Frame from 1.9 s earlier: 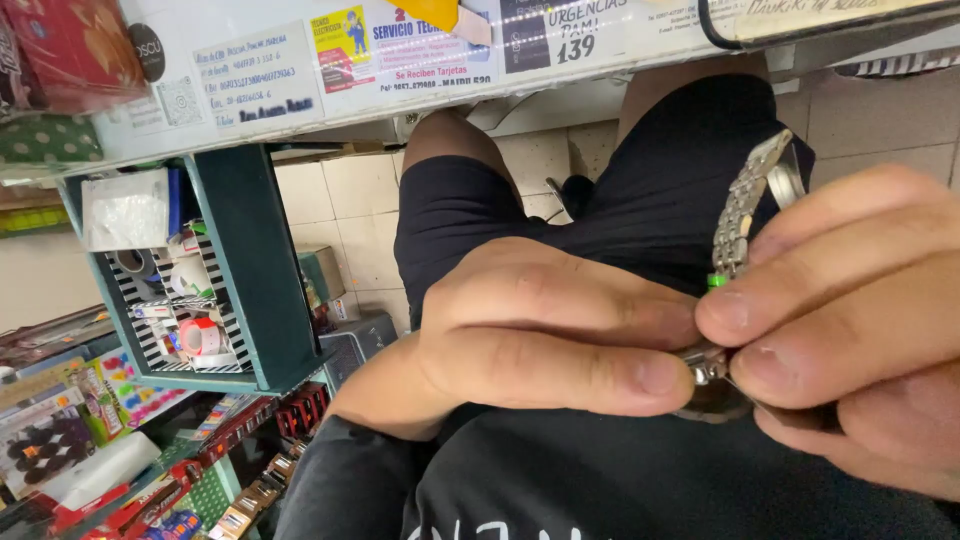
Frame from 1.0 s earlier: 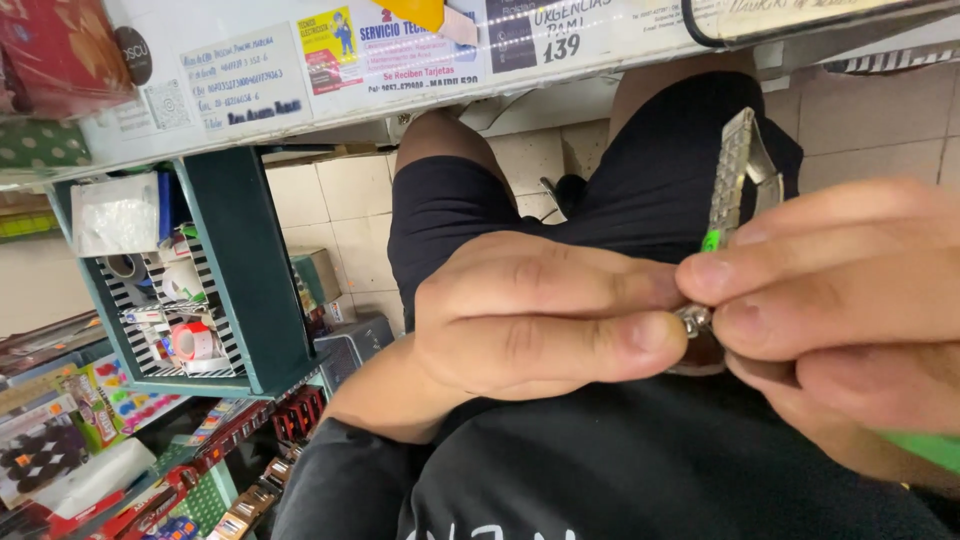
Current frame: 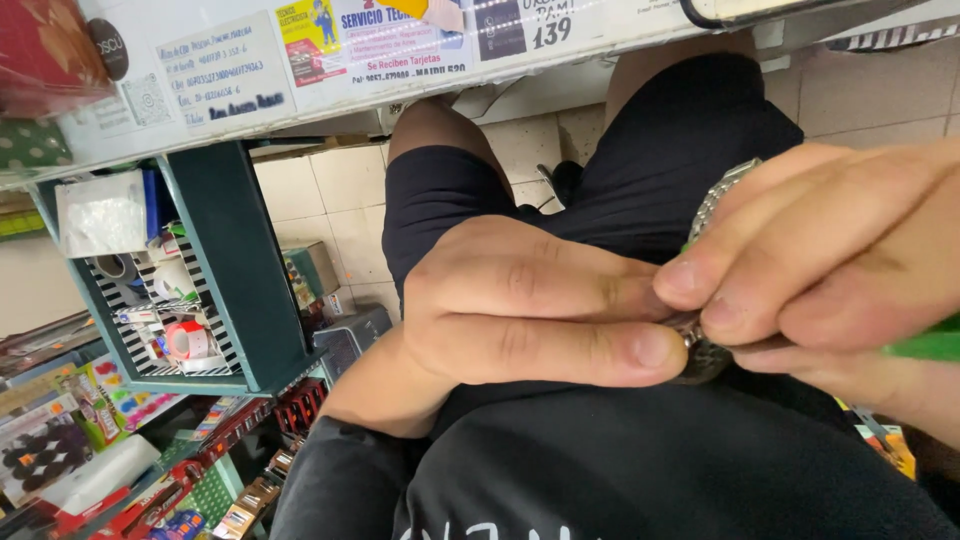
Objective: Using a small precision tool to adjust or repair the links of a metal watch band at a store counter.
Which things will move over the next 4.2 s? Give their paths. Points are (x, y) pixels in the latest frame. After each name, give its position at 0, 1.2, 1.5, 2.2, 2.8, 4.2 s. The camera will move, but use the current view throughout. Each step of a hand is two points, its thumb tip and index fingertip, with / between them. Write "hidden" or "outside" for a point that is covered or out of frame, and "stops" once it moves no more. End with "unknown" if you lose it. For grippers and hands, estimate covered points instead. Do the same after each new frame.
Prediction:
silver metal-band wristwatch: (696, 336) (689, 313) (697, 313) (688, 314) (684, 279) (710, 326)
green utility knife: (900, 345) (894, 332) (894, 363) (913, 408) (882, 380) (945, 339)
left hand: (652, 373)/(659, 325) (645, 338)/(654, 311) (644, 344)/(660, 312) (639, 345)/(653, 321) (668, 325)/(656, 288) (661, 334)/(682, 327)
right hand: (774, 381)/(806, 328) (853, 352)/(795, 320) (852, 413)/(831, 365) (696, 384)/(830, 378) (848, 361)/(818, 320) (941, 329)/(850, 334)

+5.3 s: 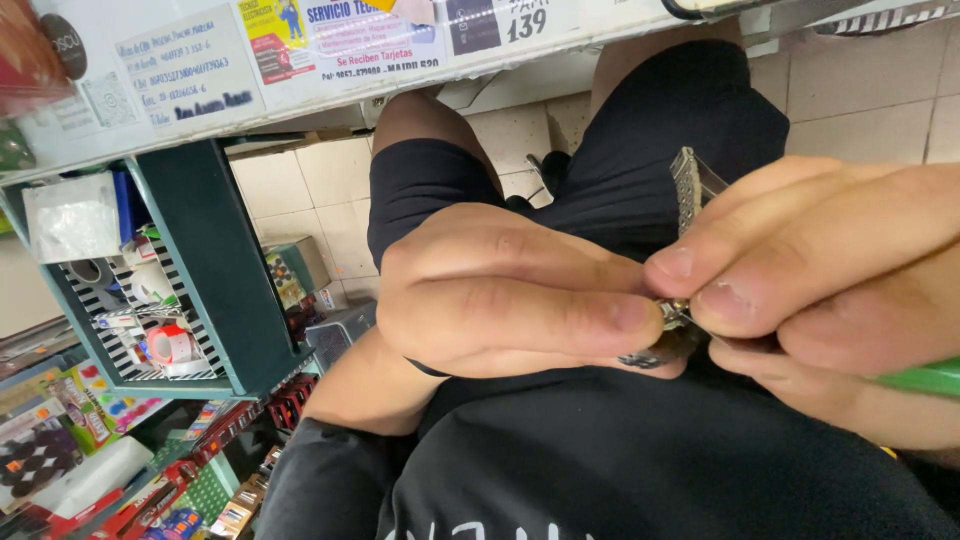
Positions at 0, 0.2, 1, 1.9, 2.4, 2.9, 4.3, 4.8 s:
silver metal-band wristwatch: (675, 312) (680, 313) (684, 316) (681, 346) (679, 338) (689, 323) (668, 292) (678, 312)
green utility knife: (897, 378) (917, 363) (823, 318) (940, 476) (935, 453) (926, 486) hidden hidden
left hand: (649, 357)/(634, 307) (659, 358)/(642, 308) (643, 365)/(627, 318) (636, 385)/(637, 353) (653, 376)/(637, 342) (640, 353)/(644, 323) (629, 322)/(631, 297) (631, 339)/(638, 312)
right hand: (821, 422)/(830, 347) (753, 344)/(841, 338) (839, 332)/(872, 347) (715, 403)/(825, 437) (708, 371)/(834, 405) (721, 405)/(818, 408) unknown

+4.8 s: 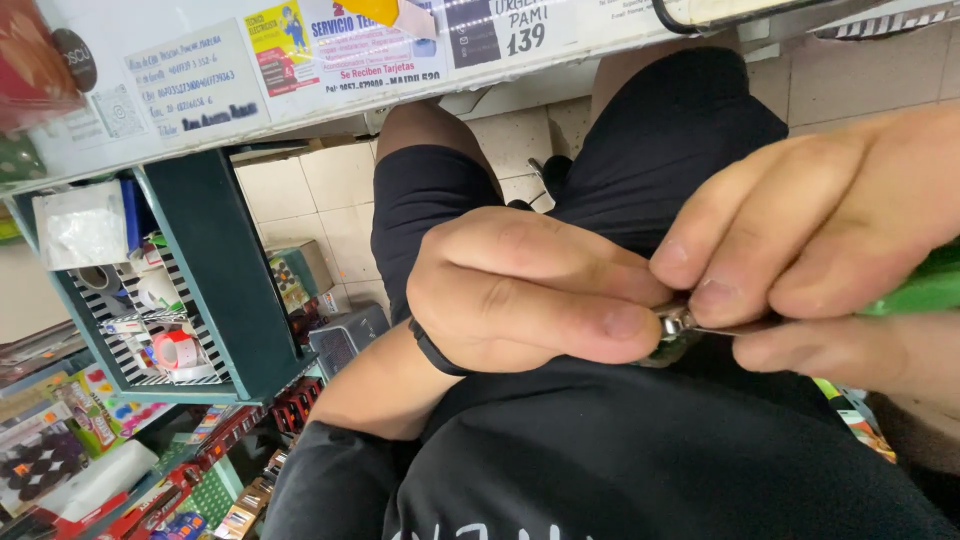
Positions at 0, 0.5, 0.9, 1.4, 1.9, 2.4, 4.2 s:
silver metal-band wristwatch: (674, 324) (678, 333) (672, 323) (670, 319) (675, 313) (678, 282) (663, 336)
green utility knife: hidden (915, 354) (900, 403) (896, 401) (892, 404) (884, 369) (885, 293)
left hand: (628, 350)/(634, 324) (627, 367)/(633, 329) (639, 353)/(630, 320) (629, 347)/(624, 317) (638, 346)/(634, 313) (652, 327)/(641, 304) (617, 359)/(618, 323)

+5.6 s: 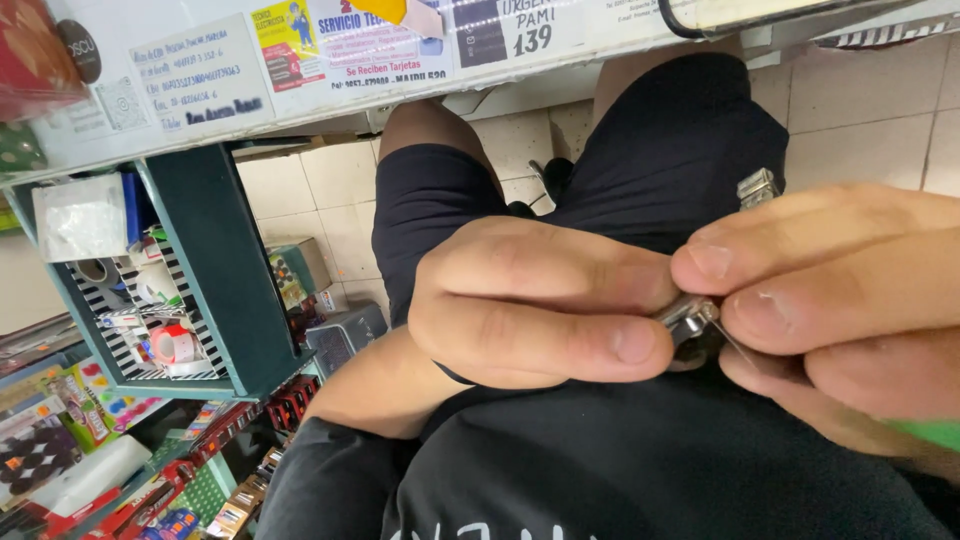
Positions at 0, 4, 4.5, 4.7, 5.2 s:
silver metal-band wristwatch: (690, 320) (703, 313) (704, 301) (707, 295) (704, 258)
green utility knife: (912, 429) (907, 477) (910, 415) (918, 407) (899, 354)
left hand: (662, 354)/(637, 330) (649, 312)/(646, 317) (661, 326)/(655, 301) (664, 324)/(663, 297) (663, 297)/(663, 276)
right hand: (741, 381)/(829, 378) (728, 413)/(820, 394) (765, 372)/(804, 311) (770, 351)/(846, 342) (737, 286)/(752, 208)

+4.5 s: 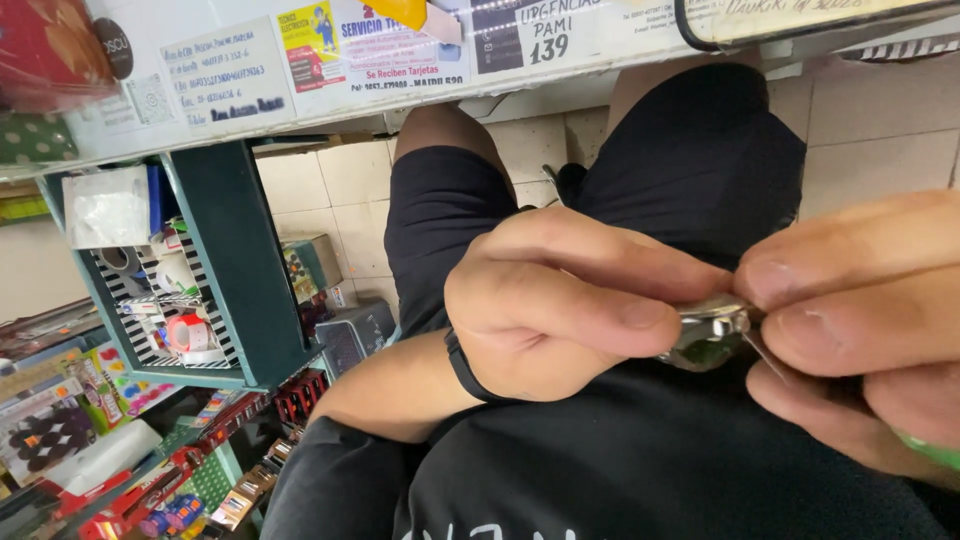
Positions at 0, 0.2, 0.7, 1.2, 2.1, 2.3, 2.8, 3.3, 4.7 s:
silver metal-band wristwatch: (711, 324) (714, 319) (713, 280) (701, 264) (694, 245) (699, 260) (689, 265) (711, 295) (701, 325)
green utility knife: (915, 444) (923, 436) (908, 382) (905, 368) (934, 250) (955, 240) outside (942, 372) (930, 430)
left hand: (668, 346)/(663, 322) (671, 344)/(671, 320) (672, 316)/(672, 297) (664, 290)/(665, 279) (649, 260)/(661, 239) (651, 269)/(667, 256) (636, 275)/(649, 241) (680, 306)/(683, 290) (661, 366)/(660, 324)
right hand: (771, 393)/(812, 335) (777, 372)/(852, 369) (747, 306)/(765, 229) (723, 284)/(842, 316) (741, 261)/(840, 233) (772, 261)/(862, 220) (772, 277)/(848, 229) (731, 331)/(860, 316) (785, 435)/(876, 370)

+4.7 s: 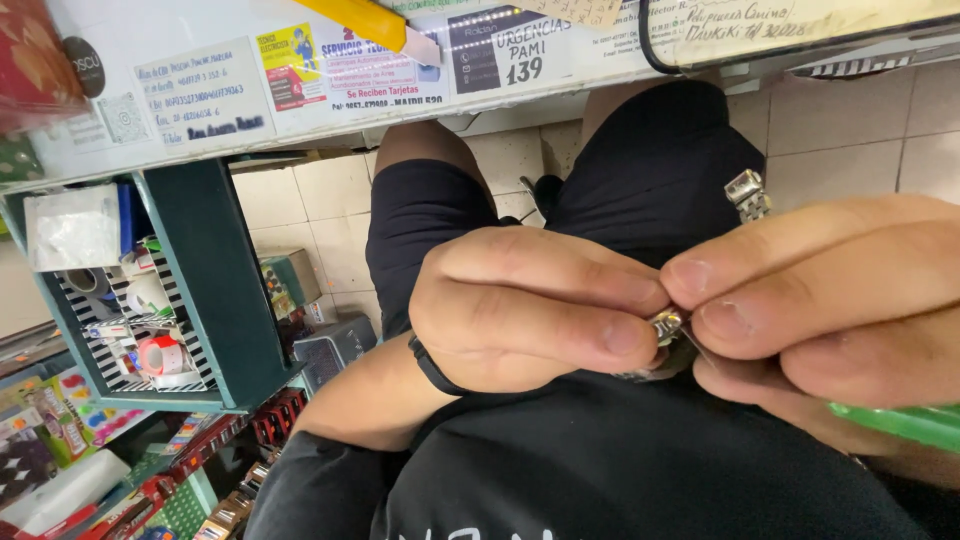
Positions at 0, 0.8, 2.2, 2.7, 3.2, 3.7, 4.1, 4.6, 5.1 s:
silver metal-band wristwatch: (667, 328) (650, 302) (678, 299) (679, 290) (683, 258) (652, 262) (621, 262) (665, 232) (733, 260)
green utility knife: (873, 417) (867, 354) hidden hidden hidden hidden hidden hidden hidden
left hand: (633, 369)/(631, 329) (621, 344)/(616, 280) (611, 308)/(602, 281) (593, 281)/(576, 245) (602, 276)/(589, 264) (640, 290)/(636, 233) (618, 299)/(614, 220) (637, 280)/(634, 220) (637, 275)/(637, 241)
right hand: (750, 429)/(823, 364) (678, 339)/(768, 317) unknown

